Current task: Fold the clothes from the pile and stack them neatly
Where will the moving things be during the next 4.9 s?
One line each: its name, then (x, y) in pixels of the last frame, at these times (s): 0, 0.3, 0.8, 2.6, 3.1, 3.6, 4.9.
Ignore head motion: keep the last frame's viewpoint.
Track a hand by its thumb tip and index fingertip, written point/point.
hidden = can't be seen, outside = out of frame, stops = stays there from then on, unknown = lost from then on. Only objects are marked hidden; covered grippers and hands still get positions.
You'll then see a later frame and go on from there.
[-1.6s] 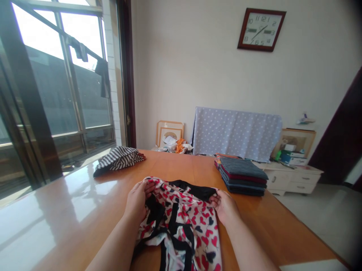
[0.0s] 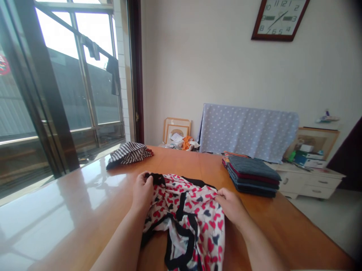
heart-patterned shirt with black trim: (184, 216) (185, 216) (186, 215) (186, 214) (184, 222) (185, 234) (192, 227)
left hand: (152, 177)/(150, 174) (146, 174)/(135, 172) unknown
right hand: (215, 198)/(216, 202) (224, 190)/(223, 189) (209, 194)/(207, 195) (222, 188)/(223, 180) (221, 190)/(222, 178) (217, 202)/(213, 194) (268, 232)/(266, 225)

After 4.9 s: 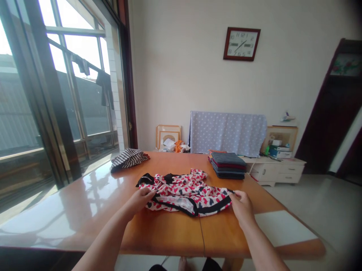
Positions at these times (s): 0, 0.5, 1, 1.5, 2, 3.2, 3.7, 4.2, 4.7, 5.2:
heart-patterned shirt with black trim: (184, 193) (182, 195) (179, 182) (176, 181) (175, 205) (178, 162) (184, 189) (177, 187) (173, 189) (173, 189)
left hand: (159, 190)/(151, 199) (148, 208)/(149, 205) unknown
right hand: (231, 193)/(232, 192) (214, 214)/(210, 198) (215, 177)/(213, 179) (210, 180)/(207, 180) (195, 186)/(195, 178) (228, 152)/(227, 147) (239, 158)/(224, 155) (198, 156)/(199, 150) (204, 180)/(204, 180) (209, 201)/(214, 209)

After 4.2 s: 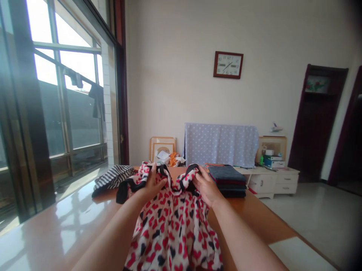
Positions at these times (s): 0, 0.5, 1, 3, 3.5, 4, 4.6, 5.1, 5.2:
heart-patterned shirt with black trim: (173, 218) (167, 219) (167, 219) (167, 234) (172, 239) (167, 236) (168, 232) (170, 235) (170, 235)
left hand: (168, 182)/(162, 170) (142, 208)/(140, 210) unknown
right hand: (197, 177)/(197, 169) (205, 204)/(203, 204) (212, 235)/(219, 245) (252, 241)/(250, 231) outside/(252, 260) (253, 243)/(249, 237) (256, 245)/(254, 230) (264, 264)/(260, 263) (265, 258)/(261, 258)

